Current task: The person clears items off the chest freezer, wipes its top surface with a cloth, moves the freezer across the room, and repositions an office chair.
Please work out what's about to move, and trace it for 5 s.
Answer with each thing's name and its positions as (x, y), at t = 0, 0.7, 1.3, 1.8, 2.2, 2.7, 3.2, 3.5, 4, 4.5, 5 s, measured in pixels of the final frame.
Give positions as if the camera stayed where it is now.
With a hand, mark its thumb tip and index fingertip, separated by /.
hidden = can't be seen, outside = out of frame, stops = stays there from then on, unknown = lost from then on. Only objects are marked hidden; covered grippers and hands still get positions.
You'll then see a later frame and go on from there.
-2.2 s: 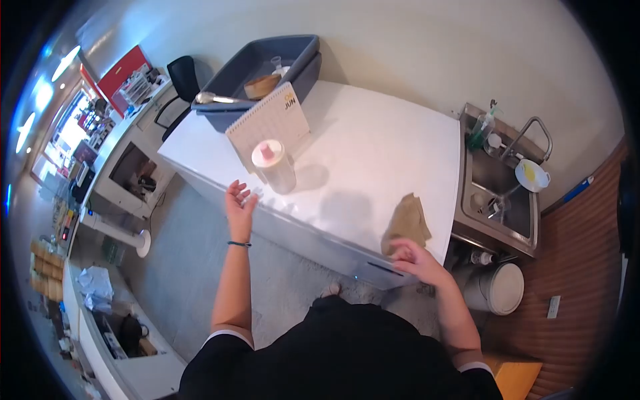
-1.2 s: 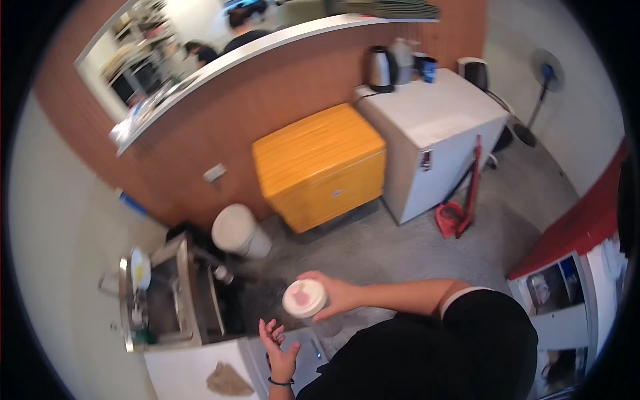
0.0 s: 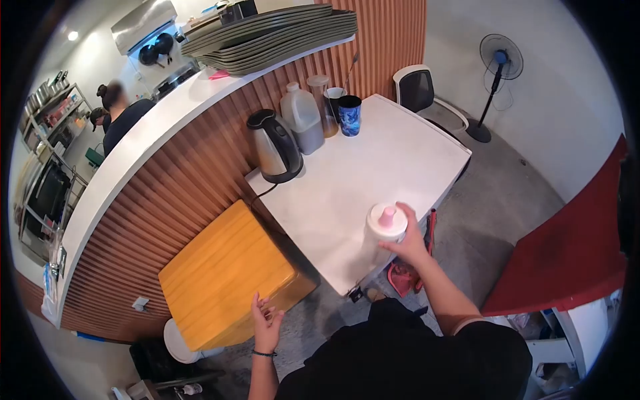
clear bottle with white and pink lid: (384, 230) (336, 119) (332, 124) stops
white desk calendar: hidden hidden hidden hidden hidden hidden hidden hidden hidden outside (436, 293)
left hand: (282, 314)/(256, 294) (307, 294)/(276, 287) (312, 297)/(283, 290) (318, 367)/(288, 373) outside outside unknown
right hand: (379, 246)/(399, 206) (333, 126)/(345, 104) (337, 144)/(339, 140) (317, 173)/(322, 166) outside outside outside outside outside outside (472, 299)/(475, 288)

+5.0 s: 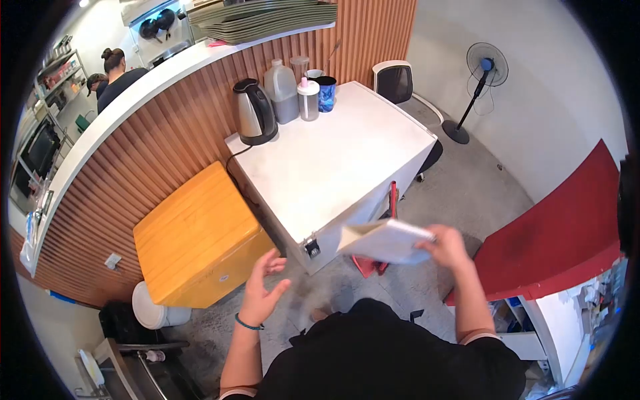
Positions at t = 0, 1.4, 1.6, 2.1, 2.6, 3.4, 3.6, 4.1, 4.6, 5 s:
white desk calendar: (386, 242) (348, 70) stops
yellow cooler box: (200, 240) (200, 240) (200, 240) (200, 240) (204, 247) (197, 252) (195, 252) (190, 246) (187, 237) (194, 232)
left hand: (290, 282)/(273, 252) (277, 323)/(272, 322) (281, 321)/(277, 327) (283, 334)/(277, 337) outside outside outside outside (205, 351)/(202, 349) (154, 298)/(154, 299)
right hand: (420, 246)/(423, 236) (349, 60)/(346, 49) (348, 57)/(349, 48) (250, 193)/(239, 181) (226, 232)/(237, 209) (222, 240)/(232, 216) (226, 244)/(224, 216) (241, 245)/(217, 229) (236, 240)/(218, 222) (241, 224)/(253, 216)

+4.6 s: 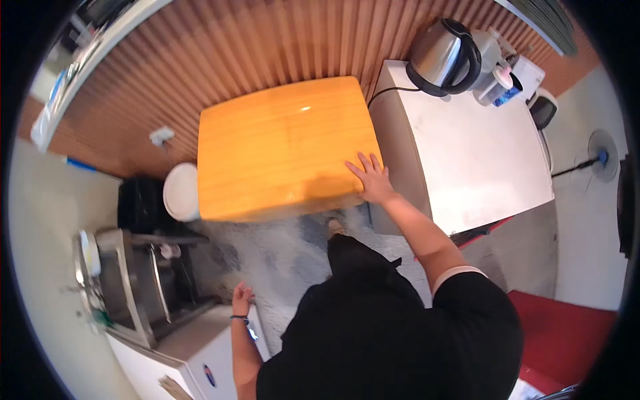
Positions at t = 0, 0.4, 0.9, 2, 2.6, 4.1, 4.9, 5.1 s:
yellow cooler box: (288, 150) (287, 151) (296, 153) (282, 145) (288, 157) (296, 186) stops
brown cleaning cloth: (174, 388) (174, 388) (174, 388) (174, 388) (174, 388) outside outside outside
left hand: (249, 290)/(244, 283) (207, 207)/(205, 206) (210, 182)/(215, 192) (208, 201)/(206, 203) (254, 307)/(242, 313) outside outside outside
right hand: (362, 190)/(352, 159) (374, 173)/(387, 169) (386, 174)/(393, 170) (357, 168)/(364, 149) (315, 149)/(310, 137) outside outside outside

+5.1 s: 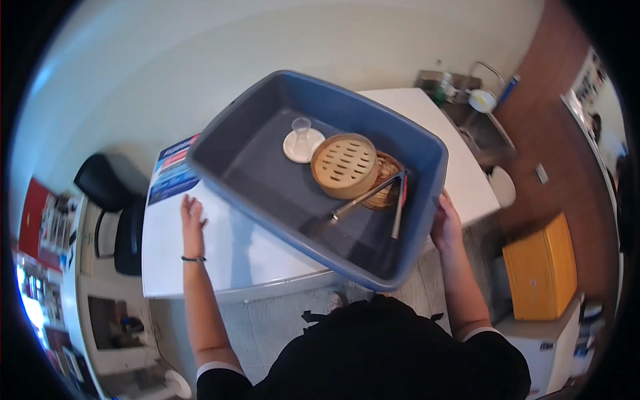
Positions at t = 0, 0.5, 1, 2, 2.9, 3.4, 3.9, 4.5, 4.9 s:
gray plastic tub with dishes: (320, 178) (387, 204) (478, 271) (555, 278) (577, 257) stops
left hand: (193, 204)/(187, 195) (267, 133)/(281, 138) (414, 196)/(410, 180) (568, 224)/(566, 216) (582, 208)/(581, 201) unknown
right hand: (442, 196)/(434, 189) (485, 252)/(479, 240) (551, 338)/(551, 315) (574, 319)/(573, 319) (592, 309)/(591, 310) unknown

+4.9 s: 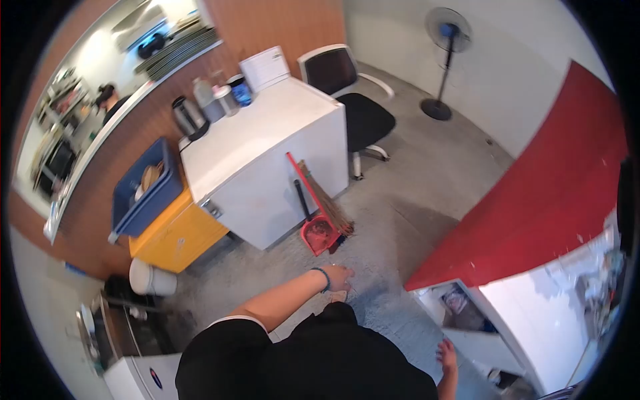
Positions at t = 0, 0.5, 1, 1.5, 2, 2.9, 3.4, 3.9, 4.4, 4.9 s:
left hand: (352, 289)/(352, 274) (296, 267)/(293, 258) (281, 361)/(278, 363) (317, 383)/(314, 384) outside outside unknown
right hand: (439, 346)/(439, 343) (425, 212)/(411, 206) (314, 234)/(300, 239) (284, 282)/(279, 292) (117, 305)/(120, 310) outside outside outside outside outside

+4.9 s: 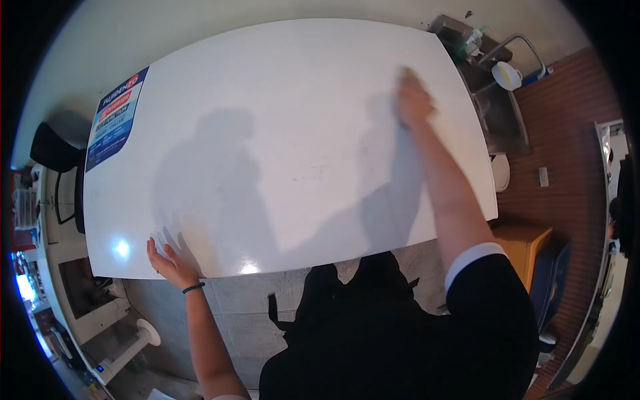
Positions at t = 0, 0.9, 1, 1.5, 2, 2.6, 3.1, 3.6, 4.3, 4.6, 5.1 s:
brown cleaning cloth: (413, 90) (287, 121) (240, 226) (459, 123) (369, 198) (229, 172) (476, 152) (219, 247) (385, 105) (143, 150) (93, 163)
right hand: (399, 95)/(404, 81) (279, 133)/(279, 116) (244, 239)/(229, 230) (445, 123)/(452, 112) (375, 225)/(367, 215) (240, 193)/(229, 178) (465, 138)/(474, 128) (241, 256)/(219, 254) (370, 105)/(378, 85) (145, 167)/(138, 157) (96, 173)/(91, 169)

